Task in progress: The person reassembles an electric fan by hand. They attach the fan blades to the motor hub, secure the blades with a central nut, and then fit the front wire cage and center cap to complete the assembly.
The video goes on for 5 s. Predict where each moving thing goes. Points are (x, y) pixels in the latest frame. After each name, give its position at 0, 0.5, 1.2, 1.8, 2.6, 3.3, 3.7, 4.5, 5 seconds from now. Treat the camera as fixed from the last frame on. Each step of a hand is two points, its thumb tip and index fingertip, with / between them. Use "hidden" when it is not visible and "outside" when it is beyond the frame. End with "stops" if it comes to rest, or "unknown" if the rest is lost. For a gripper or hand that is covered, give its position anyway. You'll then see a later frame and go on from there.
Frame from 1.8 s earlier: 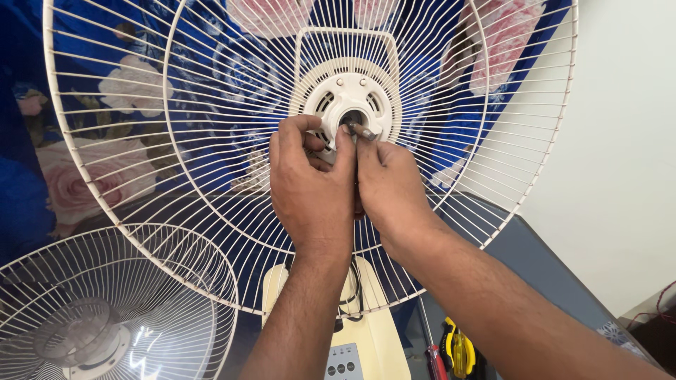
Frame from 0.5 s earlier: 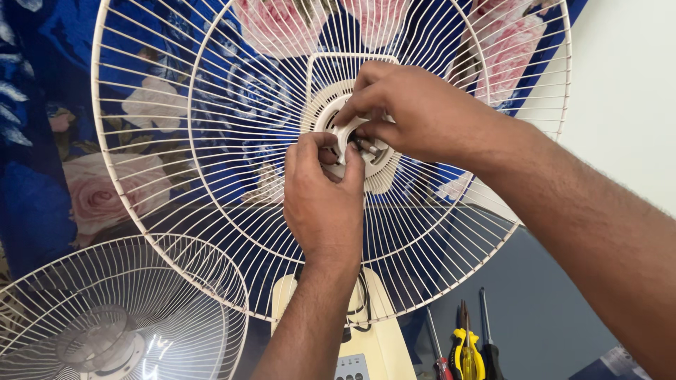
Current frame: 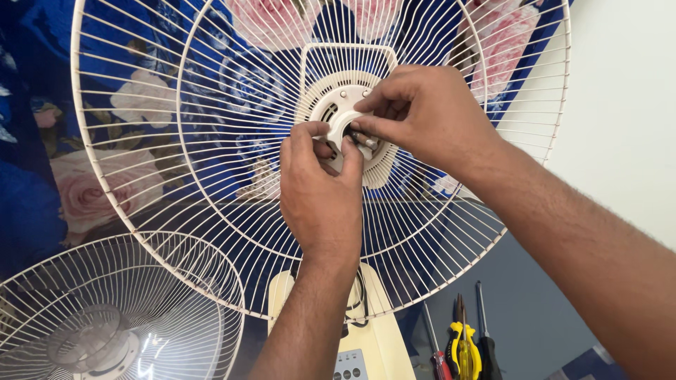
left hand: (350, 143)/(325, 131) (347, 142)/(320, 131) (349, 140)/(310, 126) (348, 140)/(323, 138) (350, 143)/(322, 139) (350, 142)/(318, 141) (348, 141)/(314, 146) (345, 145)/(321, 151) (348, 143)/(322, 149)
right hand: (360, 125)/(365, 113) (365, 130)/(382, 134) (360, 129)/(359, 170) (366, 138)/(360, 188) (354, 131)/(344, 109) (362, 130)/(385, 135) (360, 131)/(377, 163) (399, 107)/(394, 157) (339, 123)/(323, 109)

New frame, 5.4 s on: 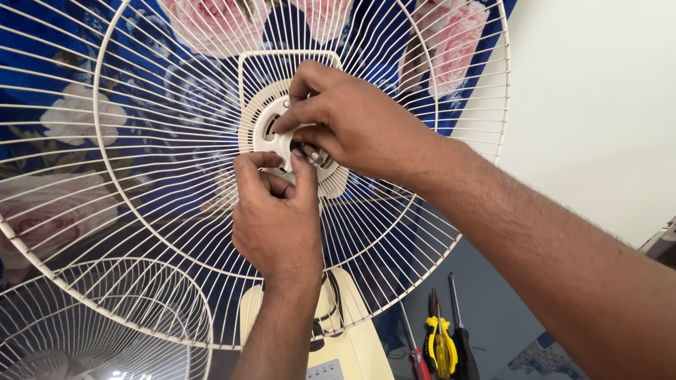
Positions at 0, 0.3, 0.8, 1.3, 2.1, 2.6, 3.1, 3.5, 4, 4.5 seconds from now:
left hand: (303, 159)/(278, 166) (303, 157)/(278, 173) (301, 157)/(287, 180) (298, 154)/(289, 182) (297, 152)/(288, 182) (300, 151)/(289, 182) (302, 153)/(282, 175) (299, 152)/(279, 173) (294, 153)/(283, 178) (296, 152)/(285, 181)
right hand: (294, 144)/(280, 130) (299, 141)/(305, 120) (299, 133)/(320, 116) (314, 146)/(335, 165) (306, 142)/(317, 192) (316, 133)/(327, 106) (293, 137)/(283, 125) (291, 139)/(281, 121) (293, 132)/(314, 121) (302, 132)/(327, 132)

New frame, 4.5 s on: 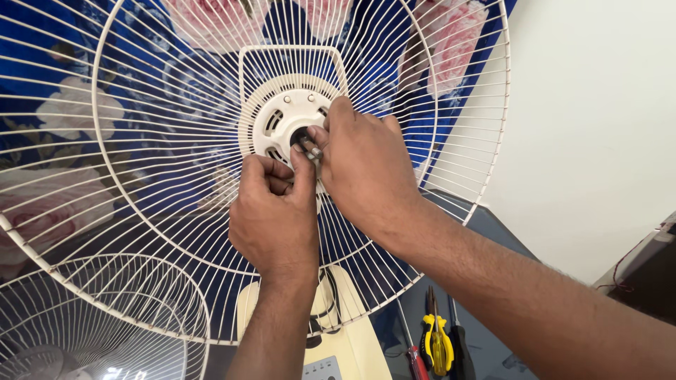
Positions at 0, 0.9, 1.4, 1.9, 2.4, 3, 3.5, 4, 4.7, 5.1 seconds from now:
left hand: (302, 152)/(289, 180) (301, 151)/(289, 181) (303, 150)/(278, 157) (305, 153)/(282, 150) (305, 155)/(287, 161) (308, 154)/(271, 161) (306, 150)/(288, 171) (307, 150)/(289, 175) (307, 155)/(286, 164) (291, 146)/(290, 124)
right hand: (310, 133)/(334, 135) (311, 146)/(311, 188) (332, 178)/(341, 100) (313, 174)/(280, 130) (309, 171)/(292, 122) (306, 165)/(301, 124) (301, 156)/(304, 113) (307, 154)/(313, 116) (335, 177)/(303, 113) (339, 174)/(302, 117)

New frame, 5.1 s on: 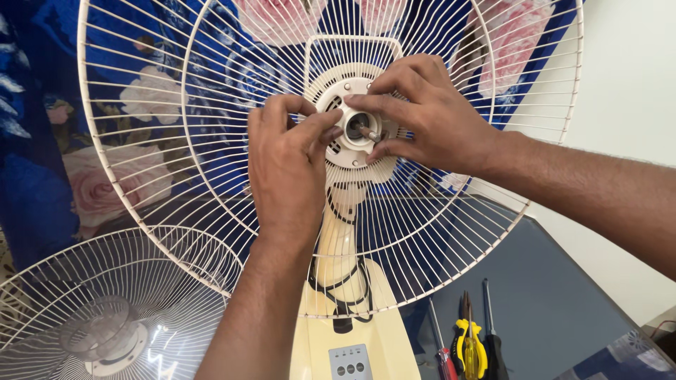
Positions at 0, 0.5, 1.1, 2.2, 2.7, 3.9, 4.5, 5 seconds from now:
left hand: (337, 132)/(337, 111) (331, 125)/(327, 117) (332, 125)/(329, 112) (351, 137)/(326, 119) (345, 131)/(331, 124) (347, 129)/(335, 124) (345, 131)/(324, 107) (353, 129)/(334, 103)
right hand: (378, 163)/(348, 105) (365, 168)/(355, 102) (352, 166)/(359, 100) (375, 154)/(342, 101) (365, 147)/(346, 98) (361, 147)/(352, 99) (361, 153)/(335, 98) (364, 153)/(351, 101)

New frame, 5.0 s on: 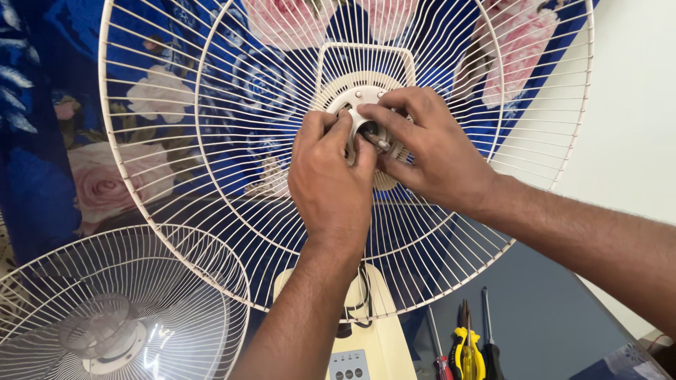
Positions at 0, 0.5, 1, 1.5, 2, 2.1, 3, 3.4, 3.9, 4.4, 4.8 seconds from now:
transparent plastic fan blade: (97, 324) (97, 324) (97, 324) (97, 324) (97, 324) (97, 324) (97, 324) (118, 337) (96, 327) (6, 322) (1, 291)
left hand: (365, 137)/(347, 111) (364, 142)/(348, 119) (361, 156)/(335, 126) (323, 204)/(294, 176) (226, 267)/(181, 245) (205, 277)/(161, 252) (88, 318)/(64, 304) (91, 335)/(104, 336) (66, 318)/(85, 321) outside/(45, 282) (10, 225)/(37, 254)
right hand: (374, 162)/(365, 110) (373, 165)/(366, 113) (369, 198)/(375, 118) (360, 171)/(380, 131) (259, 256)/(262, 215) (238, 267)/(234, 232) (138, 295)/(168, 294) (132, 336)/(172, 312) (122, 317)/(140, 305) outside/(34, 301) (33, 283)/(49, 255)

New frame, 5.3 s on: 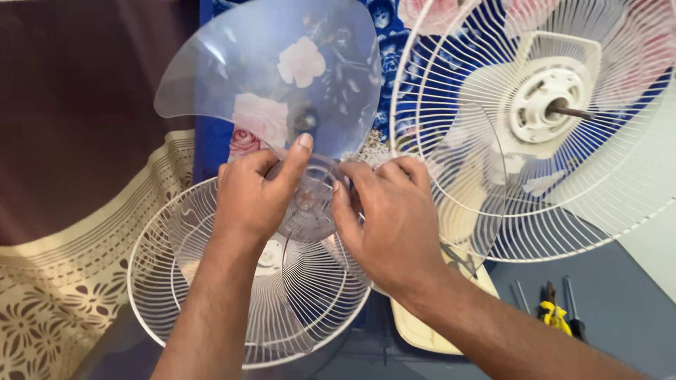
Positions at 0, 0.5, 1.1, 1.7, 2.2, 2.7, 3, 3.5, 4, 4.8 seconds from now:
transparent plastic fan blade: (309, 197) (462, 260) outside outside outside outside outside (651, 132) (606, 131) (618, 127)
left hand: (307, 145)/(292, 172) (427, 197)/(404, 220) outside/(635, 234) outside outside outside outside/(590, 182) (622, 161)/(553, 147) (593, 166)/(542, 144) (592, 161)/(524, 142)
right hand: (337, 190)/(340, 172) (476, 229)/(474, 204) outside outside outside outside/(652, 233) outside outside/(651, 167) (643, 192)/(629, 170) (638, 177)/(617, 157)

